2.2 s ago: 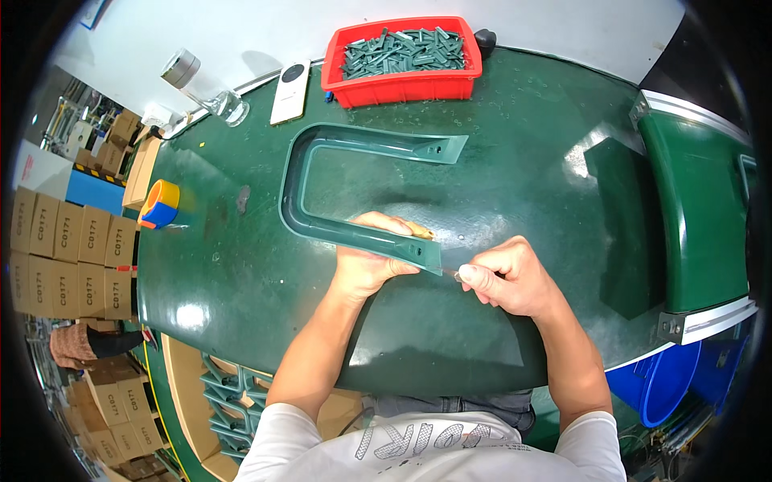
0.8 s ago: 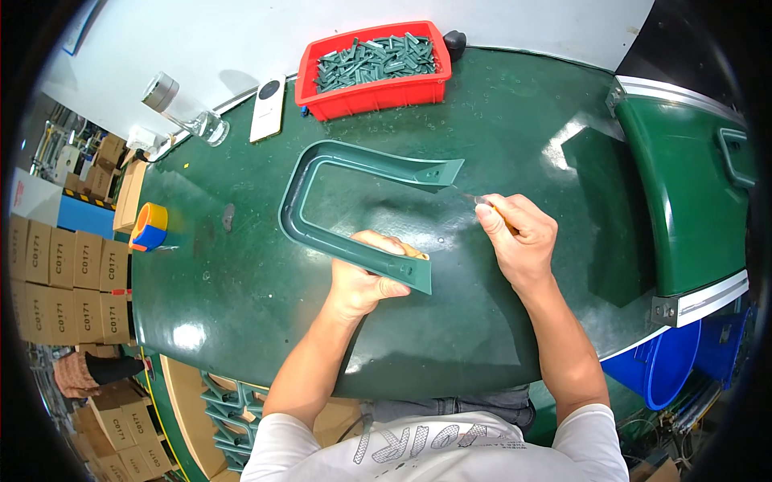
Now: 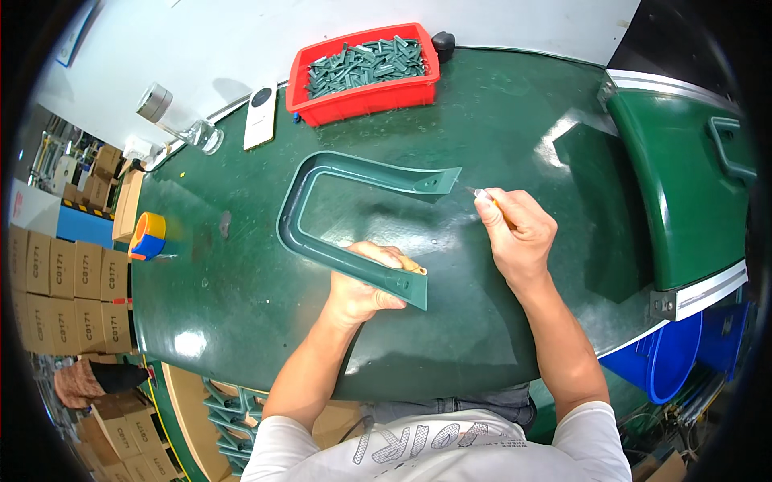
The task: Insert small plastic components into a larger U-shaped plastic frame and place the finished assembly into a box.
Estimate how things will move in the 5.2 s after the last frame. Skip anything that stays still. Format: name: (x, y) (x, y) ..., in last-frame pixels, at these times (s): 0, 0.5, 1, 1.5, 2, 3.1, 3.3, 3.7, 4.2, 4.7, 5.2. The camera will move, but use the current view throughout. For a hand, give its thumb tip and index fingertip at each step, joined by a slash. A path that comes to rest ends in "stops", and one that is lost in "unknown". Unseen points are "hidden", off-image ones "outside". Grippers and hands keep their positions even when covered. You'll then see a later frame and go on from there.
green U-shaped plastic frame: (296, 201) (300, 205) (296, 199) (303, 189) (287, 194) (273, 216) (286, 199) (293, 195) (305, 195) (203, 447) (272, 470)
yellow utility knife: (493, 204) (534, 165) (506, 240) (462, 246) (468, 257) (485, 264) (497, 239) (503, 235) (521, 226) (516, 222) (512, 223)
left hand: (403, 310)/(395, 261) (408, 321)/(403, 272) (401, 316)/(396, 269) (393, 290)/(385, 248) (378, 267)/(370, 229) (402, 258)/(380, 231) (326, 245)/(340, 223) (299, 244)/(328, 214) (352, 243)/(348, 221) (249, 447)/(253, 454) outside
right hand: (480, 199)/(483, 194) (527, 164)/(525, 171) (494, 196)/(491, 236) (461, 237)/(475, 260) (457, 232)/(463, 265) (469, 233)/(467, 264) (496, 188)/(482, 225) (505, 178)/(490, 213) (516, 166)/(502, 190) (497, 164)/(491, 188) (506, 163)/(497, 190)

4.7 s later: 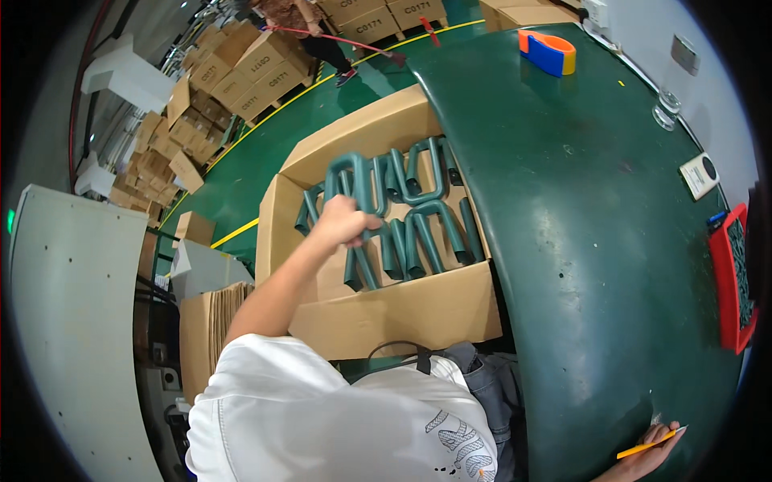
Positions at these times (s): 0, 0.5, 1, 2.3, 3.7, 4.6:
green U-shaped plastic frame: (346, 163) (326, 238) (332, 276) (332, 286) stops
left hand: (378, 225)/(368, 229) (325, 283)/(321, 281) (301, 263)/(307, 258) (372, 197)/(372, 197) (475, 348)/(478, 351) (615, 417)/(619, 426)
right hand: (686, 418)/(674, 418) (687, 425)/(674, 424) (685, 426)/(672, 423) (683, 424)/(671, 419) (673, 428)/(662, 423) unknown

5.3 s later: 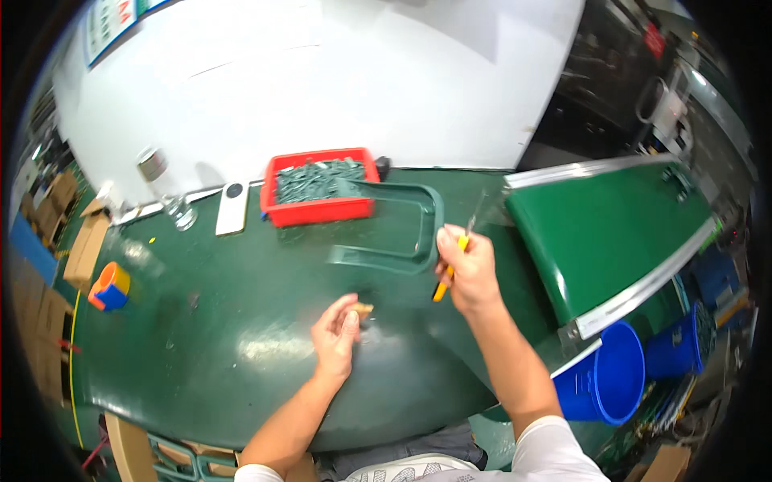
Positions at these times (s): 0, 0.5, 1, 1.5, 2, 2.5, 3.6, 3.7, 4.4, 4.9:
yellow utility knife: (456, 257) (391, 307) (390, 295) (383, 294) (400, 327) (371, 325) (376, 324) (383, 299) (389, 313) (388, 314)
green U-shaped plastic frame: (433, 229) (328, 335) (327, 342) (301, 319) (275, 338) (252, 293) (261, 295) (244, 288) (286, 274) (290, 273)
left hand: (356, 314)/(356, 306) (283, 292)/(287, 296) (292, 292)/(293, 295) (313, 297)/(299, 287) (362, 321)/(339, 304) (305, 301)/(286, 294) (322, 297)/(309, 278) (328, 302)/(317, 285) (347, 325)/(342, 306) (350, 327)/(345, 308)
right hand: (438, 233)/(437, 252) (362, 304)/(365, 290) (366, 297)/(367, 286) (361, 289)/(359, 289) (362, 291)/(365, 292) (355, 312)/(357, 320) (361, 304)/(345, 311) (378, 297)/(371, 299) (376, 315)/(383, 307) (378, 312)/(384, 305)

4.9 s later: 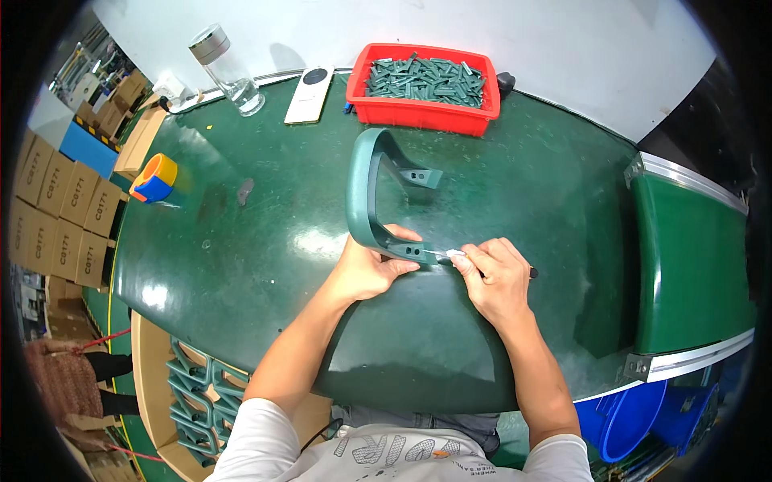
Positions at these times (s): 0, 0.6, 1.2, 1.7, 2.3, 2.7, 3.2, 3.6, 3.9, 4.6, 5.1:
yellow utility knife: (468, 263) (477, 268) (471, 277) (470, 277) (473, 271) (476, 264) (471, 279) (452, 297) (451, 292) (475, 268) (484, 264)
green U-shaped plastic frame: (359, 187) (277, 198) (278, 202) (280, 203) (295, 202) (300, 204) (301, 202) (297, 197) (284, 187) (302, 187) (316, 186)
left hand: (419, 266)/(419, 241) (414, 269)/(408, 234) (414, 284)/(409, 243) (415, 287)/(409, 246) (422, 294)/(420, 257) (426, 304)/(426, 266) (425, 304)/(426, 265) (419, 291)/(415, 251) (407, 269)/(401, 231) (417, 276)/(412, 239) (421, 275)/(418, 244)
right hand: (457, 258)/(466, 251) (457, 266)/(466, 256) (450, 277)/(459, 271) (450, 278)/(458, 273) (457, 268)/(465, 263) (471, 261)/(472, 266) (458, 276)/(464, 283) (445, 297)/(459, 301) (441, 296)/(450, 290) (456, 272)/(470, 260) (464, 262)/(477, 254)

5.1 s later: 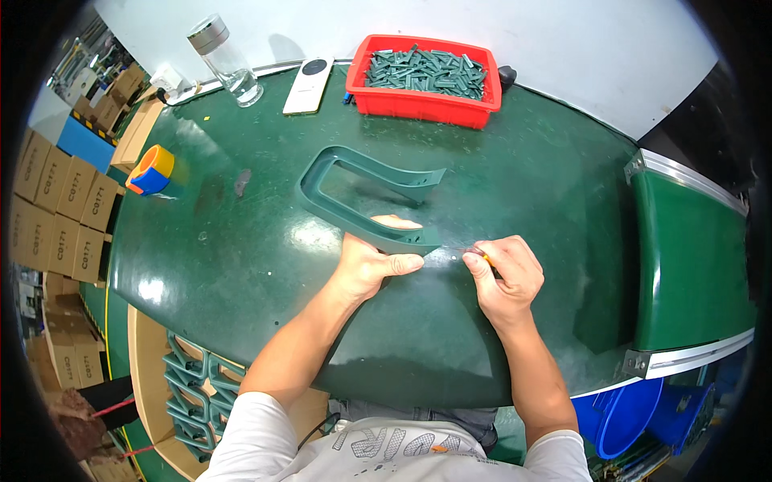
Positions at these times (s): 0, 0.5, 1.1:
yellow utility knife: (484, 257) (496, 234) (500, 233)
green U-shaped plastic frame: (315, 176) (325, 186) (328, 187)
left hand: (421, 266)/(417, 235) (430, 300)/(432, 258) (430, 309)/(434, 266)
right hand: (464, 254)/(477, 246) (490, 230)/(495, 229) (491, 228)/(497, 228)

